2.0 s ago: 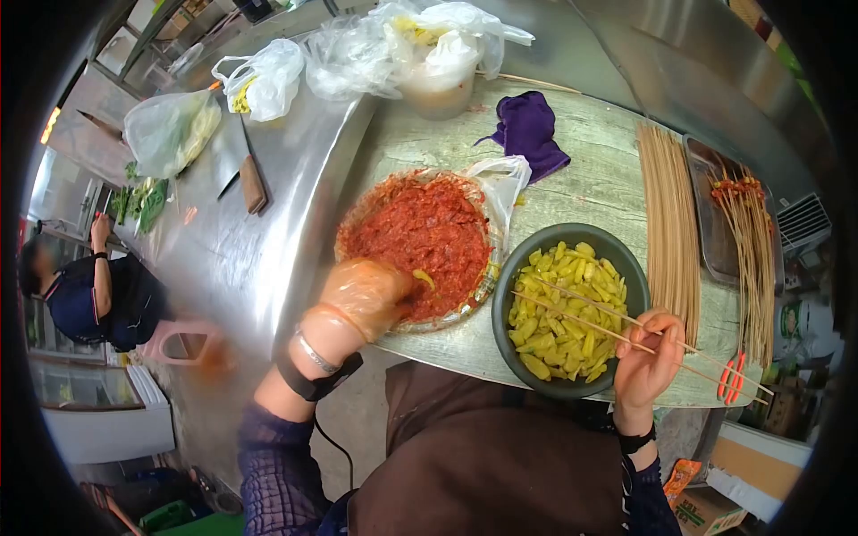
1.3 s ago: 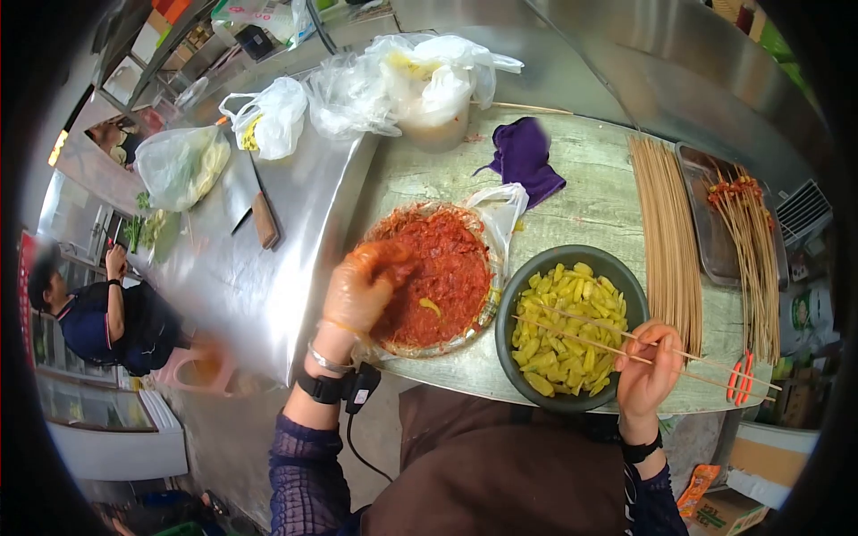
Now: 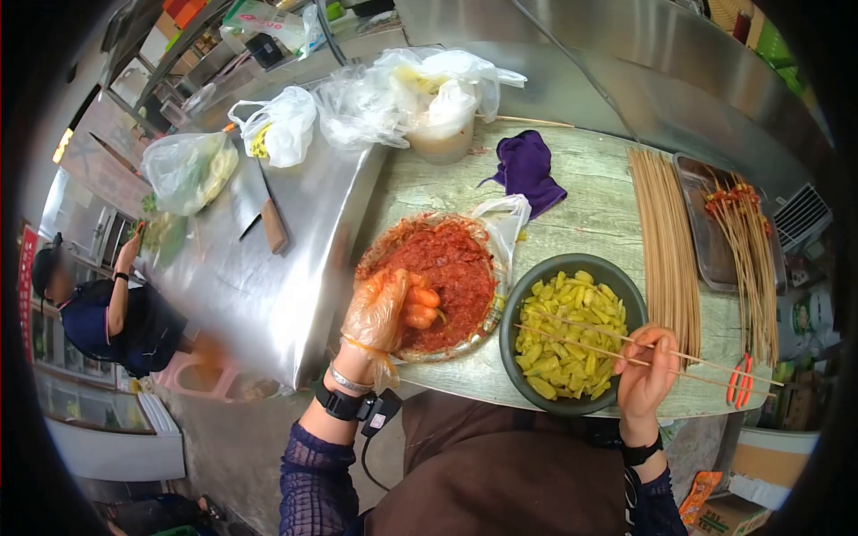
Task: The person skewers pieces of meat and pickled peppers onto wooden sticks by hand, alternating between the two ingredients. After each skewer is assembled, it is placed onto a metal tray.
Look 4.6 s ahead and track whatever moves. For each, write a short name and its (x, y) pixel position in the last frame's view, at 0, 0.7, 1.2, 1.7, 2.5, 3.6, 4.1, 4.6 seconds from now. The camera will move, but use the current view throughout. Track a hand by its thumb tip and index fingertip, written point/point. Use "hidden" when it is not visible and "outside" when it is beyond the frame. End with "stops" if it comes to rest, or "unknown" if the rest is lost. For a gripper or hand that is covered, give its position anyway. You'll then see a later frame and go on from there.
pair of wooden skewers: (652, 355) (711, 343) (705, 339) (648, 317) (652, 329) (651, 278) (626, 378) (594, 418)
pickled pepper pieces: hidden hidden (585, 283) (493, 319) (484, 314) (488, 316) (458, 288) (451, 284)
left hand: (403, 277)/(419, 278) (442, 279)/(448, 277) (454, 292)/(457, 283) (452, 300)/(482, 289) (482, 321)/(491, 306) (471, 314)/(490, 305) (441, 293)/(462, 278) (433, 292)/(453, 275)
right hand: (668, 337)/(644, 343) (691, 311)/(664, 309) (636, 292)/(624, 301) (655, 290)/(620, 311) (640, 305)/(607, 322) (626, 256)/(599, 282) (606, 360)/(577, 355) (542, 383)/(532, 372)

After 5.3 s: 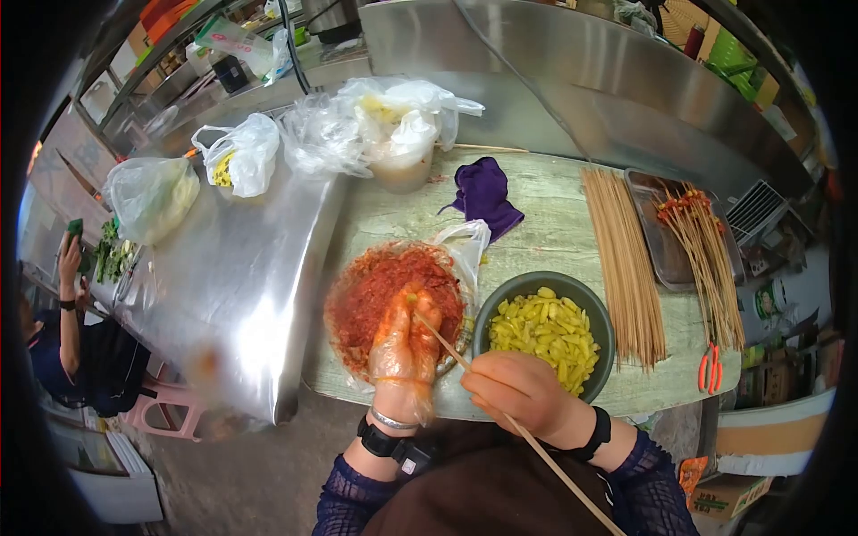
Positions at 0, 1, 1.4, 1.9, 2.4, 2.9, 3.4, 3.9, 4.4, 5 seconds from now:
pair of wooden skewers: (516, 423) (604, 350) (713, 259) hidden hidden hidden hidden hidden hidden hidden
pair of wooden skewers: hidden hidden hidden hidden (649, 243) (652, 293) (642, 366) (661, 357) (669, 362) (662, 369)
left hand: (397, 306)/(409, 292) (386, 293)/(384, 262) (391, 303)/(370, 274) (387, 305)/(377, 279) (386, 306)/(372, 283) (322, 306)/(314, 283) (366, 315)/(367, 303) (434, 270)/(437, 260) (429, 282)/(430, 275) (395, 309)/(389, 304)
right hand: (469, 400)/(467, 381) (585, 344)/(570, 345) (722, 247)/(713, 241) (635, 268)/(642, 266) (652, 255)/(653, 261) (636, 303)/(632, 301) (609, 357)/(598, 373) (656, 335)/(634, 354) (662, 341)/(640, 358) (650, 350)/(632, 365)

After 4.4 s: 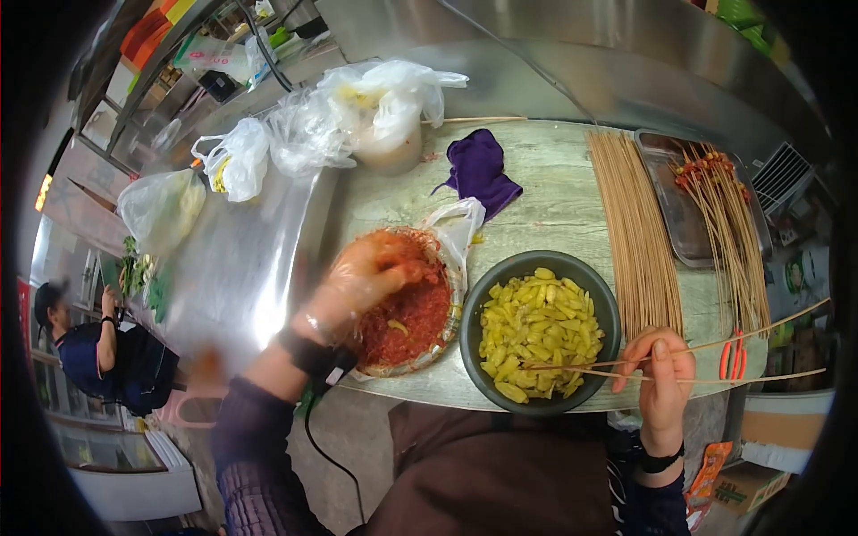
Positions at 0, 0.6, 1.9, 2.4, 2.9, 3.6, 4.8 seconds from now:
pair of wooden skewers: (670, 366) (661, 374) (659, 374) (680, 368) (705, 336) (673, 312) (548, 275)
pickled pepper pieces: hidden hidden hidden hidden (564, 285) (516, 302) hidden
left hand: (409, 271)/(411, 263) (378, 299)/(373, 295) (367, 287)/(374, 277) (374, 291)/(379, 289) (366, 290)/(367, 274) (398, 309)/(407, 294) (421, 346)/(418, 303)
right hand: (662, 340)/(637, 357) (648, 350)/(627, 365) (644, 350)/(624, 364) (659, 340)/(631, 350) (672, 297)/(644, 298) (676, 281)/(640, 297) (548, 245)/(526, 271)

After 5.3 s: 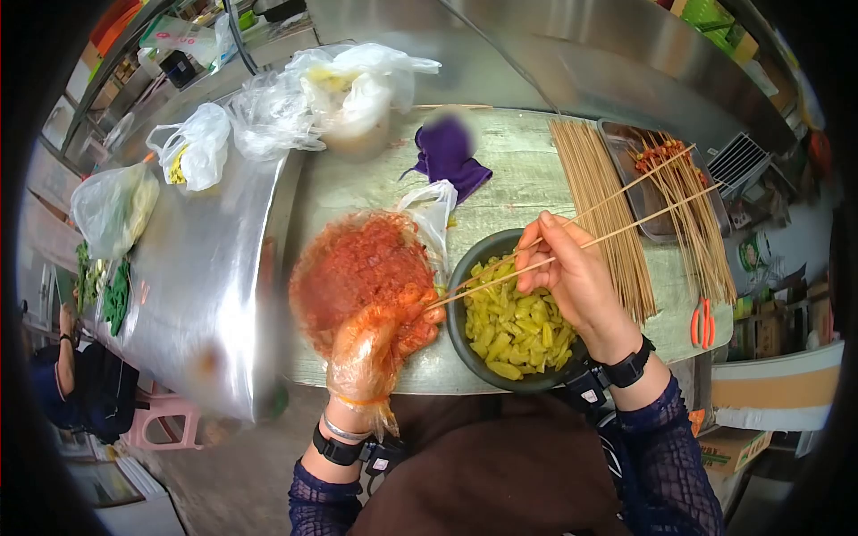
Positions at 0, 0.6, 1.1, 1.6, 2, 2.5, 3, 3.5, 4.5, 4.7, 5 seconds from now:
pair of wooden skewers: (570, 241) (585, 343) (561, 376) (563, 391) (542, 413) (593, 305) (704, 214) hidden hidden hidden hidden
pair of wooden skewers: hidden hidden hidden hidden hidden hidden hidden hidden (636, 196) (671, 215) (665, 266)
left hand: (399, 317)/(411, 291) (355, 291)/(385, 273) (369, 297)/(382, 272) (370, 295)/(372, 269) (366, 291)/(369, 267) (346, 268)/(340, 246) (351, 282)/(335, 260) (355, 284)/(350, 260) (355, 285)/(355, 265) (330, 284)/(326, 260) (334, 275)/(330, 266)
right hand: (550, 214)/(528, 243) (562, 313)/(530, 323) (511, 356)/(498, 351) (474, 352)/(465, 342) (445, 358)/(436, 344) (584, 306)/(567, 298) (713, 204)/(703, 195) (617, 227)/(624, 221) (633, 214)/(636, 218) (671, 198)/(662, 198) (598, 301)/(592, 299)

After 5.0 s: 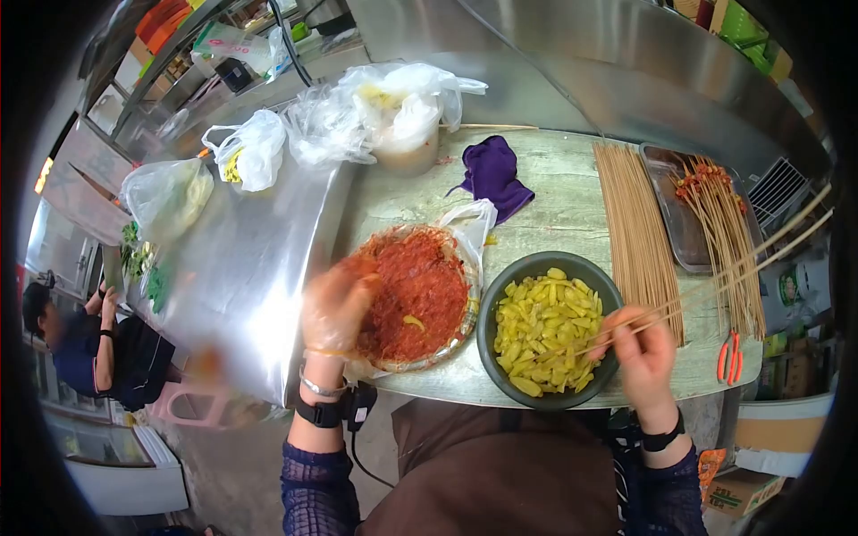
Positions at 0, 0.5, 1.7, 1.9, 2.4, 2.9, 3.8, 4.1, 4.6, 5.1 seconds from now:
pair of wooden skewers: (684, 297) (682, 351) (671, 386) (672, 384) (673, 379) (688, 357) (721, 332) (736, 327) (729, 317) (624, 377)
pickled pepper pieces: hidden hidden hidden hidden hidden hidden (578, 306) (608, 304) (600, 295) (471, 310)
left hand: (375, 281)/(372, 273) (434, 282)/(424, 274) (370, 297)/(367, 282) (381, 296)/(379, 292) (376, 275)/(381, 285) (391, 277)/(405, 274) (418, 294)/(417, 277) (417, 295)/(413, 285) (424, 294)/(428, 284) (437, 301)/(471, 292)
right hand: (615, 327)/(610, 324) (598, 362)/(598, 356) (595, 378)/(592, 374) (592, 377)/(590, 373) (606, 367)/(597, 374) (659, 334)/(636, 348) (706, 299)/(676, 313) (704, 296)/(680, 308) (696, 285)/(671, 300) (621, 359)/(591, 360)

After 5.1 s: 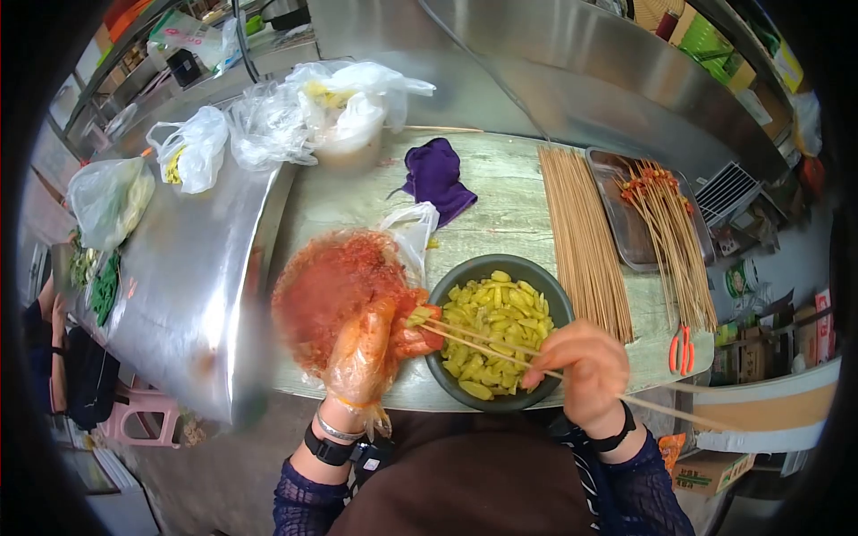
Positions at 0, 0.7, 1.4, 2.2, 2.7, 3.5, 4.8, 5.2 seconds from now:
pair of wooden skewers: (583, 378) (601, 388) (590, 341) (591, 339) (589, 338) (568, 300) (575, 347) (543, 385)
left hand: (381, 309)/(416, 298) (417, 332)/(419, 305) (424, 347)/(419, 308) (429, 352)/(423, 313) (424, 344)/(426, 315) (424, 347)/(434, 325) (371, 311)/(394, 293) (364, 309)/(380, 292)
right hand: (579, 361)/(547, 363) (573, 366)/(540, 366) (619, 315)/(578, 329) (608, 310)/(571, 325) (598, 311)/(562, 326) (591, 268)/(563, 287) (571, 321)/(534, 335) (515, 367)/(492, 361)

